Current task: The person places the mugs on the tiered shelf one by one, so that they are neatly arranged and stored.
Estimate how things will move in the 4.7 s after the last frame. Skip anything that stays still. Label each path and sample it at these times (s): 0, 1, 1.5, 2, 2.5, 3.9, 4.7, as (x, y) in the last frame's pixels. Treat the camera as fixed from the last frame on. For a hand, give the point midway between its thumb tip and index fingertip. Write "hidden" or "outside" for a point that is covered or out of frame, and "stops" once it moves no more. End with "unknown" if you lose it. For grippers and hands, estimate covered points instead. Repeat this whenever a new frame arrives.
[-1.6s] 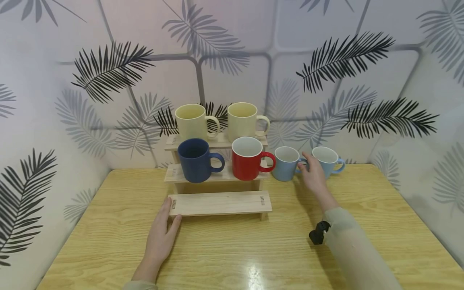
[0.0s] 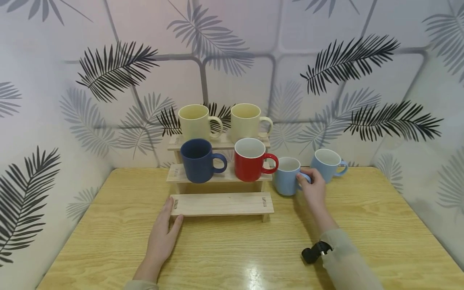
light blue mug: (287, 176) (299, 192) (271, 200) (226, 199) (202, 196) (199, 197) (199, 198)
right hand: (295, 170) (311, 184) (286, 190) (244, 189) (220, 186) (218, 188) (223, 194)

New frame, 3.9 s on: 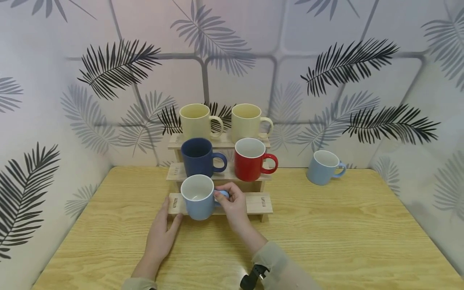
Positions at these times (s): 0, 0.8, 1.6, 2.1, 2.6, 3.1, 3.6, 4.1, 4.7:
right hand: (217, 187) (222, 193) (276, 193) (308, 178) (325, 163) (330, 161) (329, 163) (328, 167) (323, 173)

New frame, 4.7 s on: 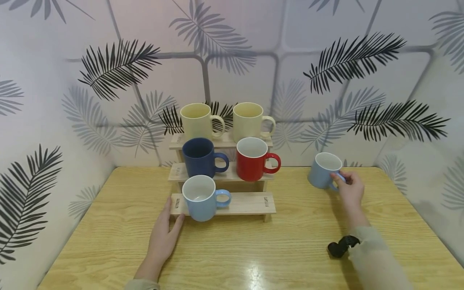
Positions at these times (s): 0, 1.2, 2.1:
light blue mug: (325, 170) (292, 192) (252, 196)
right hand: (327, 172) (304, 183) (267, 185)

